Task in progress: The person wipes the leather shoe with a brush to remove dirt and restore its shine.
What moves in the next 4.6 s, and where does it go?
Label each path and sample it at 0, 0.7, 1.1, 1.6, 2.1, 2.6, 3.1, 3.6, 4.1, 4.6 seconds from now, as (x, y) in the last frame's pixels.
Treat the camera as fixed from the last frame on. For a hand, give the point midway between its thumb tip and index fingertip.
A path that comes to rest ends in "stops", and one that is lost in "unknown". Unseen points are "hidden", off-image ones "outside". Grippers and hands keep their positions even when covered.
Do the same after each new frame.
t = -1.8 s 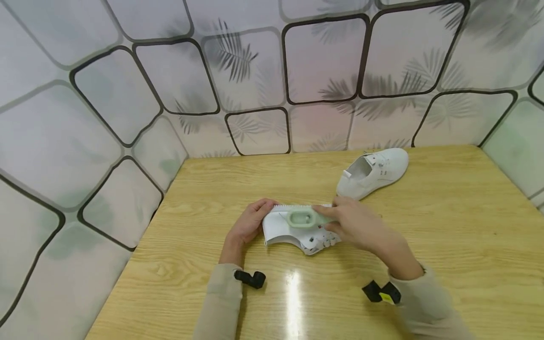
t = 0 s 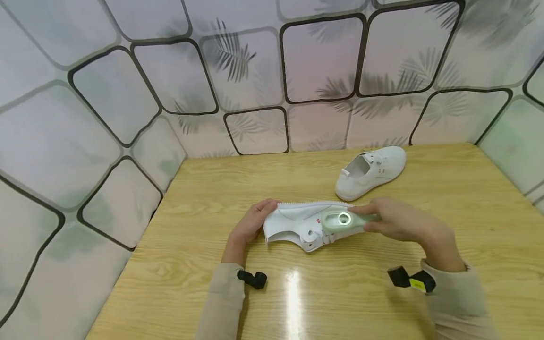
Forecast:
pale green shoe brush: (355, 221) (368, 219) (356, 222) (347, 213) (343, 204) (341, 203) (351, 202) (358, 202) (360, 202) (353, 206)
right hand: (351, 220) (365, 218) (354, 221) (350, 212) (348, 203) (344, 204) (349, 204) (355, 203) stops

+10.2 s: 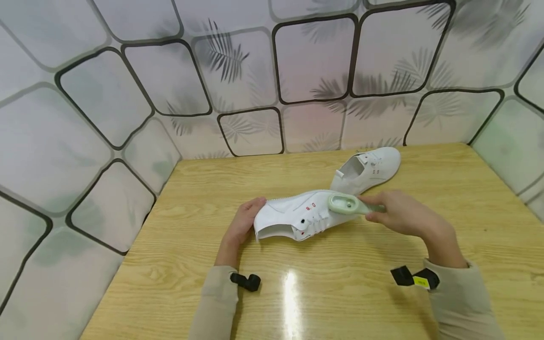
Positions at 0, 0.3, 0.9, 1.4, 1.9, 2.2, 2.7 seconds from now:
left hand: (268, 201) (268, 201) (269, 202) (267, 205) (264, 203) (263, 212) (269, 218)
right hand: (357, 211) (357, 210) (360, 209) (359, 211) (357, 215) (358, 222) (357, 224)

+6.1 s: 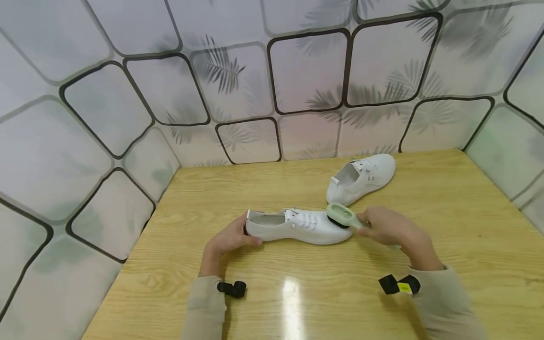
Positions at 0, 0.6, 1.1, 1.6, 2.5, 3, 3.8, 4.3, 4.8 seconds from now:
white leather shoe: (298, 227) (298, 227) (299, 227) (298, 227) (268, 227) (261, 224) (277, 226) stops
pale green shoe brush: (357, 224) hidden hidden (365, 229) (364, 230) (367, 232) (383, 231) (379, 237) (379, 237)
left hand: (266, 228) (265, 228) (265, 228) (265, 229) (235, 231) (230, 230) (245, 229) stops

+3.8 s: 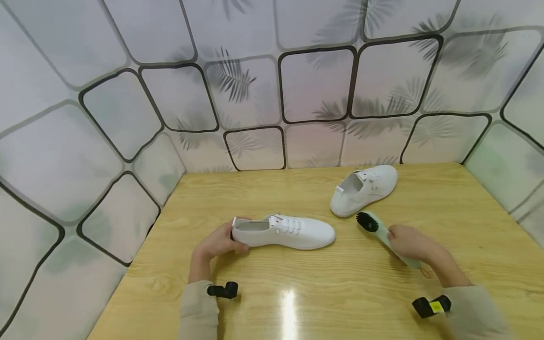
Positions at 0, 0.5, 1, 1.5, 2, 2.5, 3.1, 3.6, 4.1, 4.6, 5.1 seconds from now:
white leather shoe: (283, 232) (283, 232) (283, 232) (283, 233) (276, 238) (256, 234) (233, 213) (230, 203) stops
left hand: (251, 235) (251, 235) (251, 235) (251, 237) (244, 252) (242, 273) (231, 249) (223, 236) (222, 236) (234, 262) (267, 246)
right hand: (388, 238) (383, 246) (386, 248) (344, 240) (319, 228) (273, 220) (237, 211) (233, 213) (235, 217) (260, 227) (291, 229)

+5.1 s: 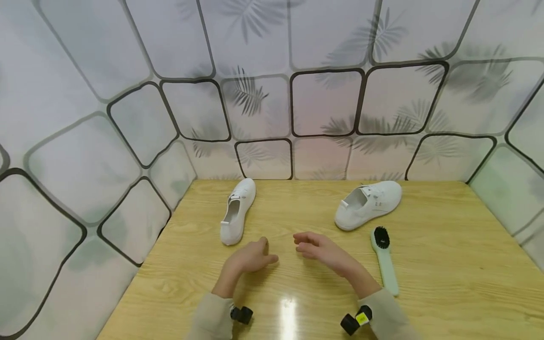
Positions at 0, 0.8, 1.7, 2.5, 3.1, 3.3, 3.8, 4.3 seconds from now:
white leather shoe: (368, 205) (368, 205) (371, 203) (356, 208) (332, 218) (325, 222) (312, 231) (311, 233)
left hand: (272, 255) (293, 243) (343, 211) (333, 216) (306, 229) (298, 234) (281, 244) (280, 243)
right hand: (296, 240) (343, 224) (371, 216) (366, 225) (366, 219) (366, 222) (365, 225) (367, 226)

